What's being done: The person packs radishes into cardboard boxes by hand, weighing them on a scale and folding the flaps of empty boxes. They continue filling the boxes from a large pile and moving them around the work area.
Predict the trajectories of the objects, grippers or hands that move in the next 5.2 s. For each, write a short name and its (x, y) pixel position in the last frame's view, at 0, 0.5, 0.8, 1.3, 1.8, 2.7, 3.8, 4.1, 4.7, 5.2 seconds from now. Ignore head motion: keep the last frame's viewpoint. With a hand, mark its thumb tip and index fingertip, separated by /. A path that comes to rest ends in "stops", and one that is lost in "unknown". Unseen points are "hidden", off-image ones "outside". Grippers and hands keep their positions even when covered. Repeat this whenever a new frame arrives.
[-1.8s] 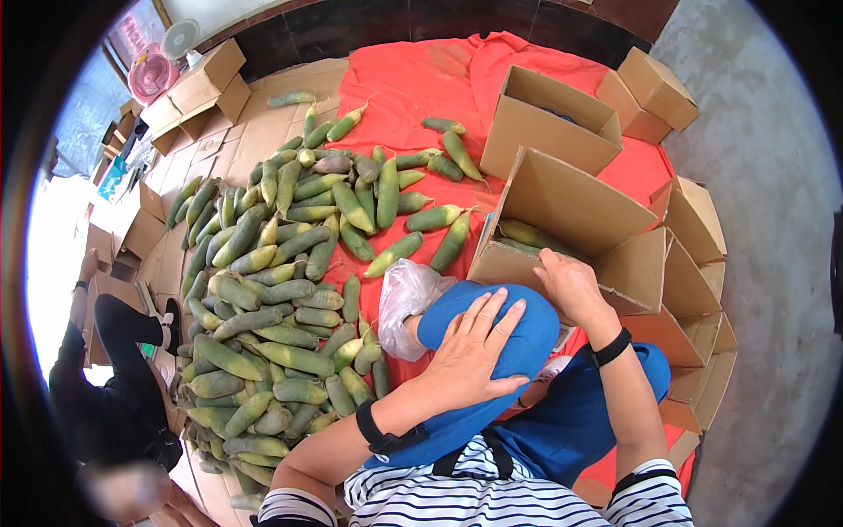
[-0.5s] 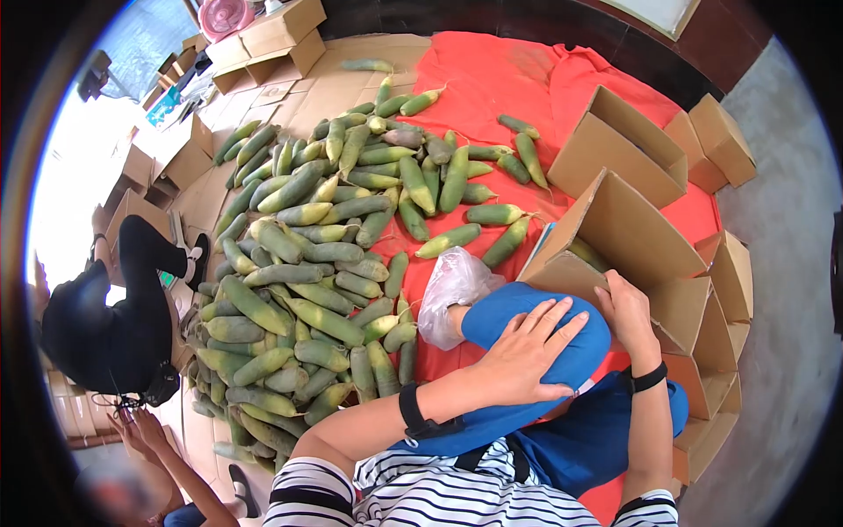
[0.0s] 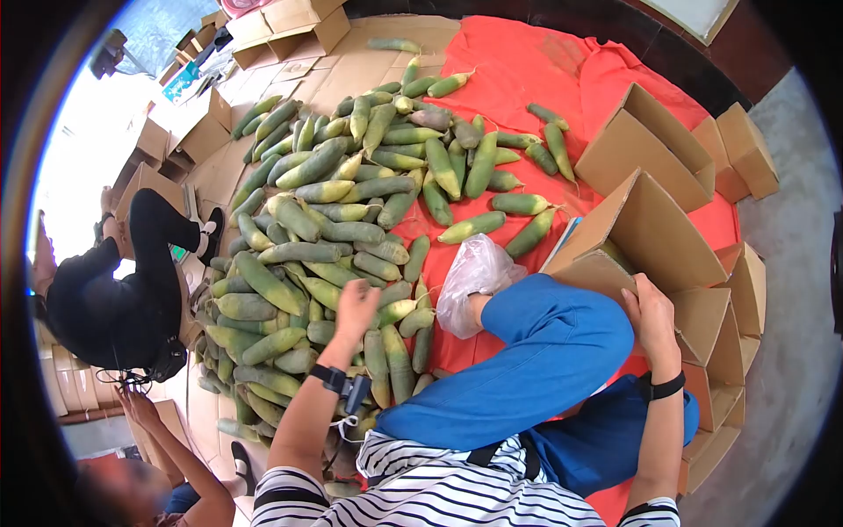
open cardboard box: (635, 261) (630, 258) (645, 257) (669, 270) (676, 273) (653, 262) (649, 259) (647, 259) (637, 257) (635, 254)
light green radish: (270, 282) (266, 281) (270, 281) (450, 235) (660, 281) hidden hidden hidden hidden hidden
left hand: (375, 291)/(365, 281) (287, 289)/(269, 303) (288, 280)/(282, 289) (431, 272)/(433, 257) (596, 285)/(595, 250) (456, 375)/(464, 364) (395, 255)/(382, 228) (426, 337)/(418, 319) (418, 340)/(410, 325) (395, 344)/(385, 329)

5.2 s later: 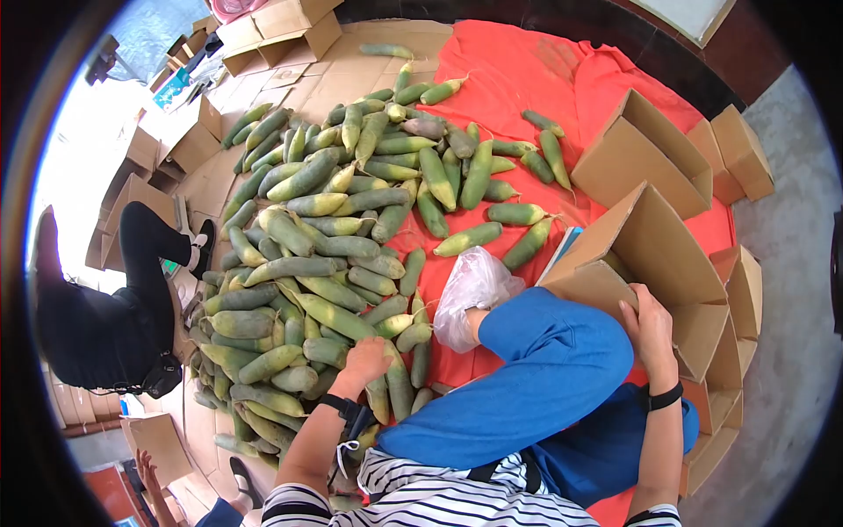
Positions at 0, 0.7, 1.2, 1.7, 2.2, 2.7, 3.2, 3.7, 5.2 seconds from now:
open cardboard box: (637, 270) (640, 274) (638, 273) (636, 269) (633, 259) (667, 275) (674, 290) (676, 289) (622, 270)
dark green radish: (348, 246) (348, 246) (348, 246) (348, 246) (341, 245) (308, 234) (530, 167) (628, 269) (628, 269)
left hand: (393, 361)/(382, 346) (381, 362)/(374, 336) (382, 365)/(374, 336) (379, 315)/(371, 291) (371, 252)/(372, 240) (350, 278)/(348, 252) (552, 208)/(526, 143) (553, 333)/(558, 304) (374, 362)/(367, 347)

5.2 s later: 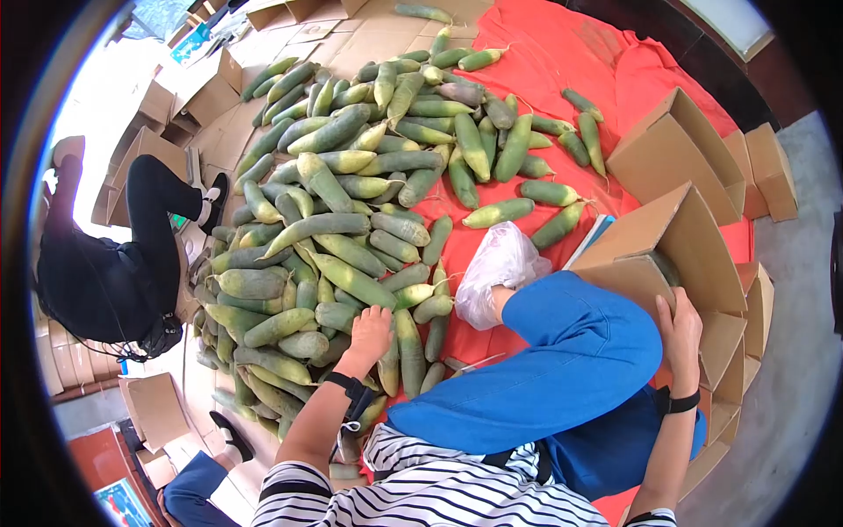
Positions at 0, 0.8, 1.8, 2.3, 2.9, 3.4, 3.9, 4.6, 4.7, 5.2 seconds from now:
open cardboard box: (661, 270) (657, 270) (679, 287) (671, 276) (655, 269) (657, 269) (683, 287) (674, 286) stops
long curved green radish: (316, 228) (327, 225) (715, 307) hidden hidden hidden hidden hidden hidden hidden
thick pale-tipped green radish: (324, 183) (324, 183) (324, 183) (324, 183) (324, 183) (328, 188) (545, 182) (661, 274) stops
left hand: (390, 333)/(384, 317) (319, 228)/(320, 219) (698, 294)/(718, 271) (443, 317)/(438, 298) (349, 219)/(328, 215) (349, 192)/(342, 204) (553, 236)/(553, 203) (645, 382)/(676, 349) (635, 375)/(670, 343) (623, 360)/(659, 320)
right hand: (662, 299)/(670, 293) (660, 295)/(668, 290) (657, 304)/(667, 304) (660, 306)/(670, 303) (657, 297)/(667, 290) (657, 295)/(667, 289) (660, 302)/(672, 302) (657, 308)/(670, 307) (663, 310)/(673, 309) (739, 350)/(747, 343)

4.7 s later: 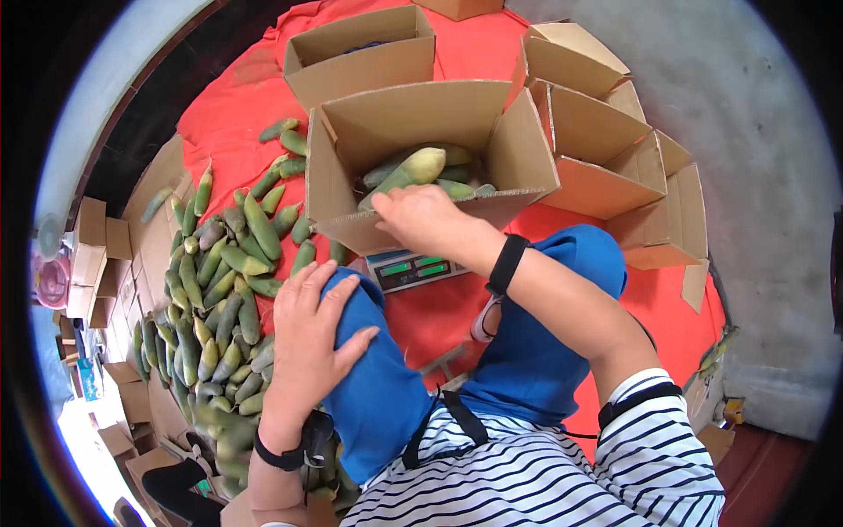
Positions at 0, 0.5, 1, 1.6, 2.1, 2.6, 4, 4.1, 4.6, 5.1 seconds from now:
slim green radish: hidden hidden hidden hidden (274, 318) (284, 313) (446, 180) stops
left hand: (365, 332)/(350, 280) (325, 346)/(299, 297) (318, 349)/(291, 305) (233, 357)/(223, 330) (304, 376)/(303, 375) (295, 311)/(299, 321) (355, 326)/(342, 274) (367, 308)/(353, 252) (312, 139)/(320, 136) (317, 166)/(298, 165)
right hand: (381, 226)/(391, 211) (442, 168)/(444, 148) (582, 271)/(593, 236) (576, 279)/(584, 256) (537, 249)/(539, 233) (528, 239)/(528, 225) (557, 246)/(564, 233) (558, 246)/(565, 234) (560, 244)/(564, 232) (558, 249)/(561, 240)

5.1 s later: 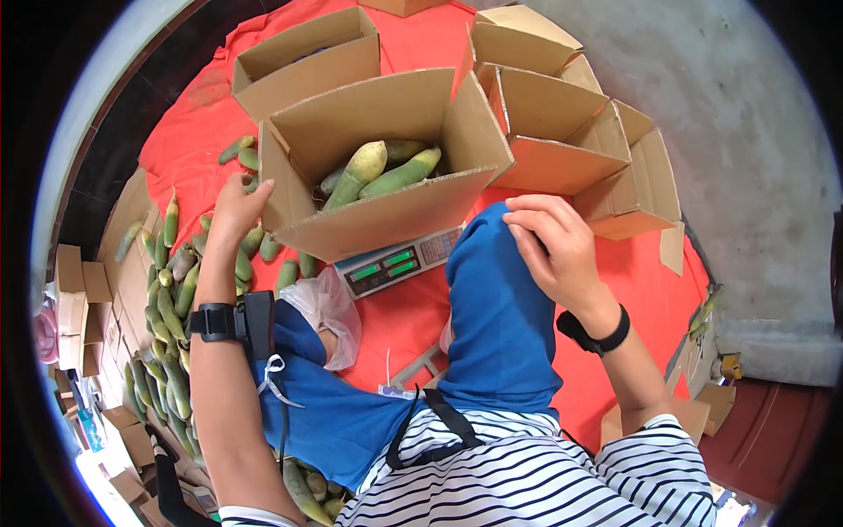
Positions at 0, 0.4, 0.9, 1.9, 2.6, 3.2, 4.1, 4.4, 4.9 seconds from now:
open cardboard box: (377, 169) (378, 168) (365, 162) (358, 170) (366, 171) (390, 167) (607, 362) (627, 399) (599, 376)
open cardboard box: (655, 422) (655, 422) (663, 283) (658, 201) (639, 207) (639, 207) (639, 207) (639, 207) (645, 207)
left hand: (268, 180)/(251, 182) (270, 187)/(256, 183) (267, 189)/(256, 185) (266, 194)/(257, 182) (269, 189)/(253, 186) (277, 193)/(276, 197) (598, 334)/(589, 328) (611, 308)/(614, 292) (277, 316)/(264, 295)
right hand: (516, 229)/(517, 219) (485, 421)/(487, 398) (647, 280)/(672, 269) (639, 217)/(644, 222) (639, 439)/(615, 436) (474, 126)/(497, 131) (642, 410)/(638, 410) (677, 414)/(684, 407) (620, 232)/(630, 234)

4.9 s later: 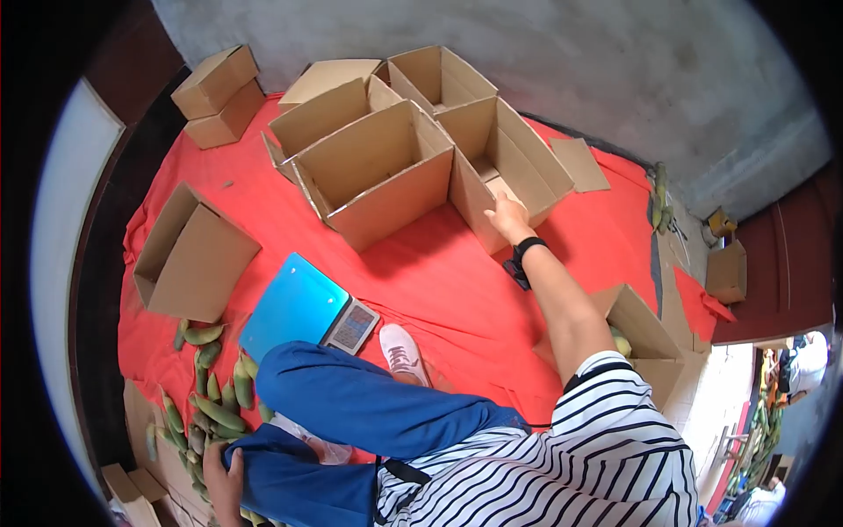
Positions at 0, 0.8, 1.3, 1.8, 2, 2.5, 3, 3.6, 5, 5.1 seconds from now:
open cardboard box: (503, 167) (528, 244) (238, 192) (204, 345) (215, 347) (211, 367) (214, 402) (214, 402) (210, 365) (208, 373)
left hand: (236, 456)/(223, 447) (237, 459)/(223, 453) (236, 462)/(220, 458) (234, 470)/(219, 465) (232, 471)/(218, 467) (232, 472)/(221, 471) (231, 477)/(223, 478) (228, 479)/(221, 479) (214, 420)/(220, 421) (215, 429)/(222, 427)
right hand: (486, 214)/(501, 205) (536, 259)/(543, 264) (392, 240)/(389, 211) (263, 330)/(263, 323) (264, 330)/(264, 319) (262, 296)/(268, 289) (322, 312)/(320, 331) (328, 313)/(338, 313) (250, 349)/(251, 343) (250, 351)/(250, 343)

